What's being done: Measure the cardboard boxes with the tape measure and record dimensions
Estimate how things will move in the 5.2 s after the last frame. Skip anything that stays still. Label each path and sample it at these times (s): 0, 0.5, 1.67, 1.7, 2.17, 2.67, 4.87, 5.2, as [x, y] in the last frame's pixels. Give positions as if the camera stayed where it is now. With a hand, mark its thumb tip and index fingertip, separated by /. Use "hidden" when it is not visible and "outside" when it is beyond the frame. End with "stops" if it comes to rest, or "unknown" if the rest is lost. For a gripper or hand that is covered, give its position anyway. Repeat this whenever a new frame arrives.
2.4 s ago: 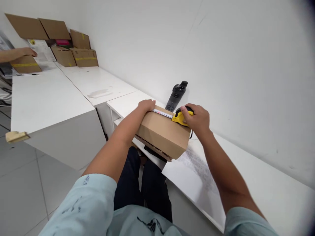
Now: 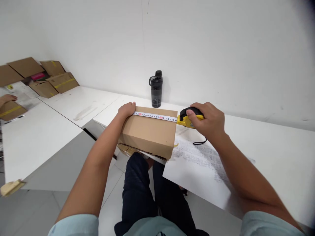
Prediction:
brown cardboard box: [149, 131] [147, 133] [145, 131] [145, 131] [145, 131] [142, 131] [147, 129] [152, 129]
yellow and black tape measure: [190, 117] [191, 118] [195, 118] [194, 118] [193, 118] [203, 113] hidden hidden
left hand: [134, 102]/[133, 107] [135, 102]/[134, 107] [134, 101]/[133, 107] [134, 101]/[133, 108] [134, 101]/[133, 108] [117, 94]/[121, 101] [131, 81]/[130, 94] [147, 91]/[140, 96]
right hand: [189, 111]/[189, 109] [186, 111]/[190, 109] [192, 110]/[192, 110] [192, 110]/[192, 110] [190, 109]/[191, 109] [201, 104]/[201, 104] unknown

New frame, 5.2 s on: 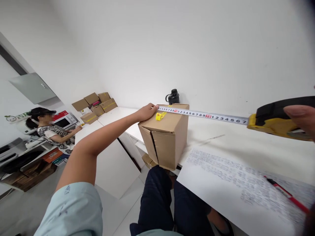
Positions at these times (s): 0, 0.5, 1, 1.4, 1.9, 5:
brown cardboard box: [165, 135] [169, 136] [171, 134] [176, 132] [173, 133] hidden
yellow and black tape measure: hidden hidden [263, 117] [238, 116] [233, 117] [223, 129]
handwritten sheet of paper: [239, 190] [239, 190] [239, 190] [239, 190] [239, 190] [285, 221]
red and black pen: [286, 194] [286, 194] [286, 194] [286, 194] hidden outside
left hand: [159, 105]/[155, 109] [157, 105]/[159, 111] [162, 106]/[164, 113] [177, 105]/[171, 113] [172, 104]/[168, 112] unknown

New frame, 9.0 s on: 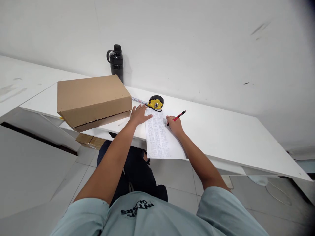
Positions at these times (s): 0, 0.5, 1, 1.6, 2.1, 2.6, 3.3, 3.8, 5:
red and black pen: [177, 118] [177, 118] [178, 118] [180, 117] [182, 116] [182, 116] [184, 116] [186, 123] [181, 112]
right hand: [167, 116]/[169, 124] [167, 115]/[170, 124] [167, 116]/[171, 123] [169, 114]/[172, 123] [171, 114]/[172, 123] [171, 115]/[171, 123] [171, 115]/[174, 123] [175, 113]/[175, 119] [152, 97]/[154, 101]

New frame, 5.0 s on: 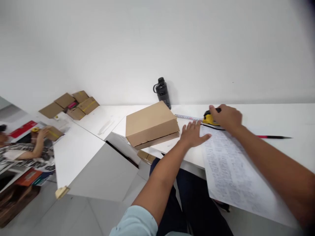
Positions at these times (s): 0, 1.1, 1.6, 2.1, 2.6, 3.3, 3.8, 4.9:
yellow and black tape measure: [212, 117] [162, 120] [161, 122] [162, 121] [161, 121] [174, 113] [182, 108] [186, 108]
left hand: [213, 134]/[200, 120] [205, 147]/[206, 146] [132, 113]/[130, 113] [143, 116]/[141, 114] [145, 118]/[141, 114] [147, 120]/[143, 116] stops
right hand: [210, 108]/[216, 112] [154, 114]/[159, 114] [153, 114]/[158, 115] [157, 111]/[159, 114] [160, 109]/[161, 115] unknown

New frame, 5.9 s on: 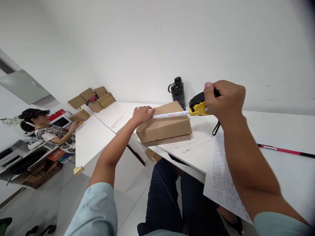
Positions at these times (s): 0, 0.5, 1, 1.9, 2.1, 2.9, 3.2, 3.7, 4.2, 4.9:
yellow and black tape measure: [200, 104] [191, 104] [189, 117] [197, 119] [197, 124] [182, 139] [183, 140] [181, 140] [166, 141] [170, 142]
left hand: [155, 107]/[153, 110] [162, 103]/[155, 105] [161, 107]/[156, 106] [161, 108]/[157, 106] [160, 105]/[157, 104] [159, 106]/[159, 104] [160, 106]/[159, 104] [160, 106]/[159, 104] [160, 106]/[159, 104] [163, 108]/[161, 105]
right hand: [207, 85]/[207, 98] [189, 91]/[192, 98] [181, 106]/[187, 110] [184, 112]/[191, 107] [184, 117]/[188, 111] [176, 131]/[176, 127] [176, 124]/[175, 120] [168, 130]/[170, 129] [158, 134]/[168, 143] [161, 150]/[163, 146]

